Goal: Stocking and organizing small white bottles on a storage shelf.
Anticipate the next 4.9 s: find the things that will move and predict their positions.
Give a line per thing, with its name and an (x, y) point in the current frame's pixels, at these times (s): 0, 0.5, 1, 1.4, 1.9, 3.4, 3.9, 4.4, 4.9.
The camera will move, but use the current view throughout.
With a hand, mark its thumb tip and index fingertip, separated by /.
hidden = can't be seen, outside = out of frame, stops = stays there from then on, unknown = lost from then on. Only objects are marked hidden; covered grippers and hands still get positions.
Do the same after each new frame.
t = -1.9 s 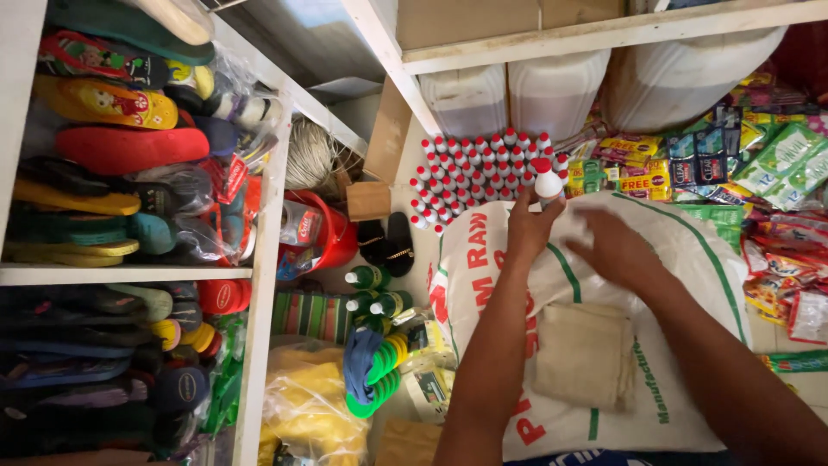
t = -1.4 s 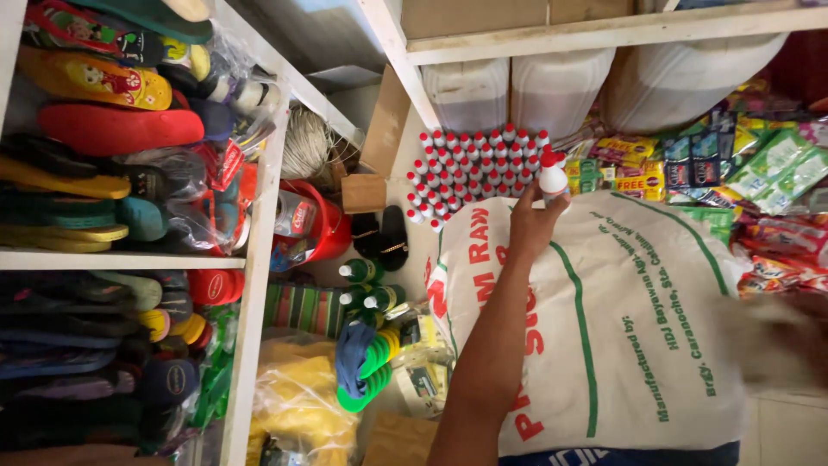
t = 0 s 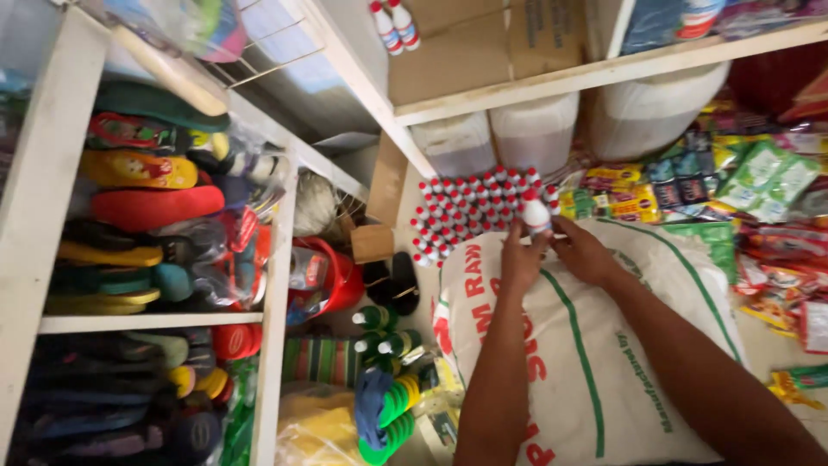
small white bottle with red cap: (536, 215) (541, 217) (540, 218) (541, 218) (540, 218) (477, 144) (438, 73) (431, 52) (424, 34)
left hand: (546, 232)/(531, 225) (538, 243)/(530, 221) (535, 242)/(530, 222) (535, 242)/(530, 222) (537, 243)/(530, 222) (483, 165)/(475, 150) (443, 93)/(432, 82) (435, 74)/(427, 70) (424, 66)/(416, 53)
right hand: (553, 242)/(544, 219) (554, 244)/(549, 221) (548, 246)/(546, 226) (549, 248)/(547, 227) (549, 249)/(547, 228) (488, 168)/(486, 147) (450, 99)/(450, 76) (439, 77)/(439, 49) (429, 55)/(431, 27)

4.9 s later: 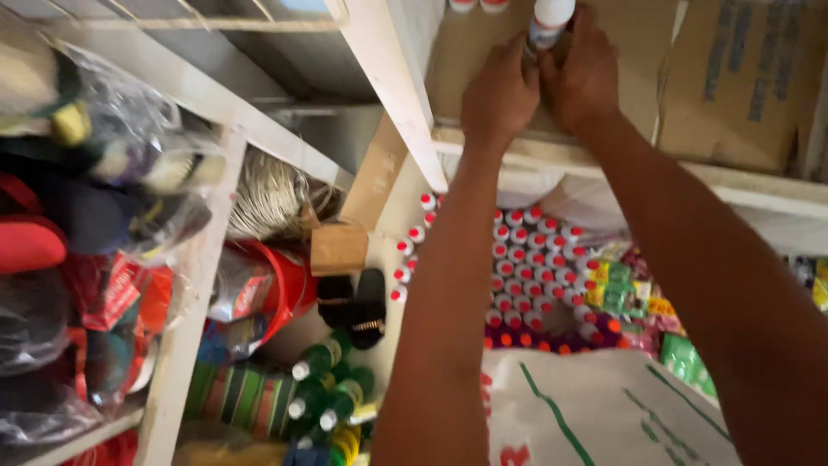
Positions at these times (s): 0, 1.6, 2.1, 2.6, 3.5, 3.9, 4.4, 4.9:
left hand: (528, 73)/(520, 43) (517, 54)/(510, 37) (515, 62)/(510, 46) (562, 191)/(572, 170) (548, 290)/(539, 287) (540, 290)/(536, 293) (548, 289)/(533, 293) (574, 290)/(552, 291)
right hand: (542, 57)/(568, 11) (533, 32)/(561, 41) unknown

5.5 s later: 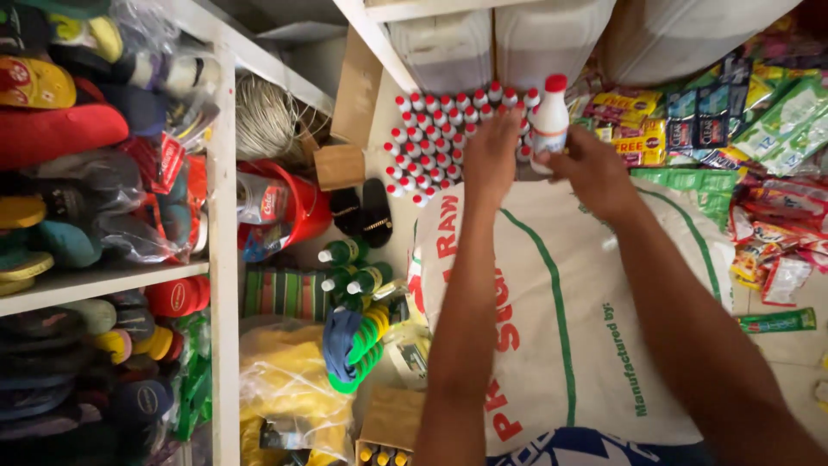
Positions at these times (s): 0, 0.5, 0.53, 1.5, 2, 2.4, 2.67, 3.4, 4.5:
small white bottle with red cap: (550, 126) (551, 147) (550, 146) (547, 139) stops
left hand: (519, 121)/(520, 119) (537, 170)/(535, 158) (536, 168)/(534, 157) (540, 163)/(536, 151) stops
right hand: (543, 159)/(550, 137) (557, 180)/(552, 153) (557, 179)/(551, 151) (559, 172)/(551, 144) (557, 168)/(550, 144) stops

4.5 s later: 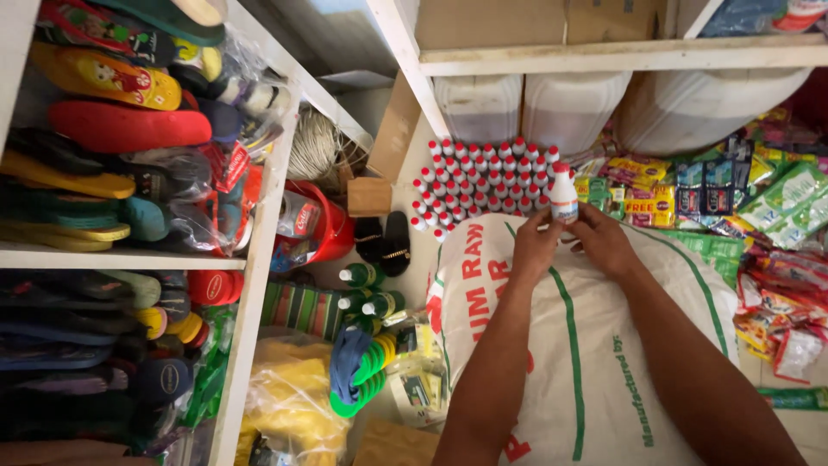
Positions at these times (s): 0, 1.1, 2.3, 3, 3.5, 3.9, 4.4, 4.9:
small white bottle with red cap: (563, 197) (529, 67) outside outside outside hidden hidden hidden
left hand: (559, 220)/(552, 208) (528, 89)/(517, 72) (498, 16)/(488, 1) (487, 3)/outside (491, 9)/outside (493, 11)/outside (491, 12)/outside (491, 15)/(486, 9)
right hand: (570, 226)/(567, 208) (539, 102)/(538, 76) (500, 16)/outside outside outside outside outside (519, 0)/outside

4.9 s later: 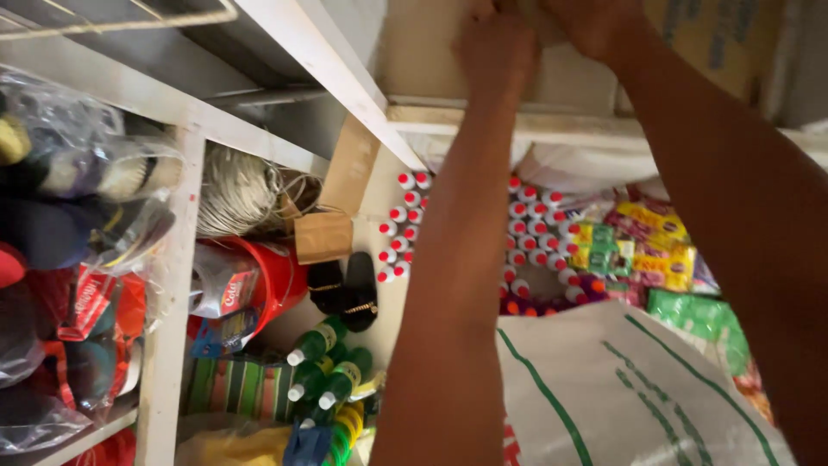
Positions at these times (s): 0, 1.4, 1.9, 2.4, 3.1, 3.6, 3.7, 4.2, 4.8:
small white bottle with red cap: hidden hidden (527, 270) hidden hidden (581, 305) (591, 319) (625, 350) (594, 325)
left hand: (515, 30)/(507, 16) (540, 259)/(540, 258) (532, 271)/(525, 274) (530, 275)/(530, 277) (549, 257)/(535, 263) (599, 289)/(582, 288) (616, 304)/(596, 292) (620, 396)/(605, 362) (584, 352)/(561, 318)
right hand: (560, 11)/(553, 3) (551, 288)/(560, 286) (534, 291)/(536, 278) (531, 293)/(531, 276) (560, 277)/(550, 268) (606, 313)/(584, 285) (609, 337)/(592, 312) (603, 397)/(624, 350) (605, 383)/(609, 341)

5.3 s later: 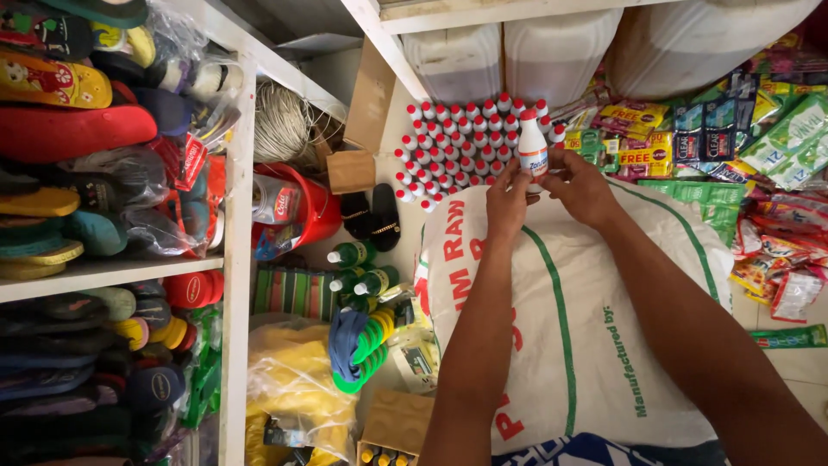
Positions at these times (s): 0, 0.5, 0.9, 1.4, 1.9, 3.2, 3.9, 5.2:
small white bottle with red cap: (532, 148) (521, 135) (477, 66) outside outside outside outside outside
left hand: (529, 170)/(518, 158) (523, 160)/(513, 147) (480, 97)/(474, 79) outside outside outside outside outside
right hand: (540, 181)/(545, 156) (528, 167)/(529, 143) (498, 106)/(496, 77) outside outside outside outside outside

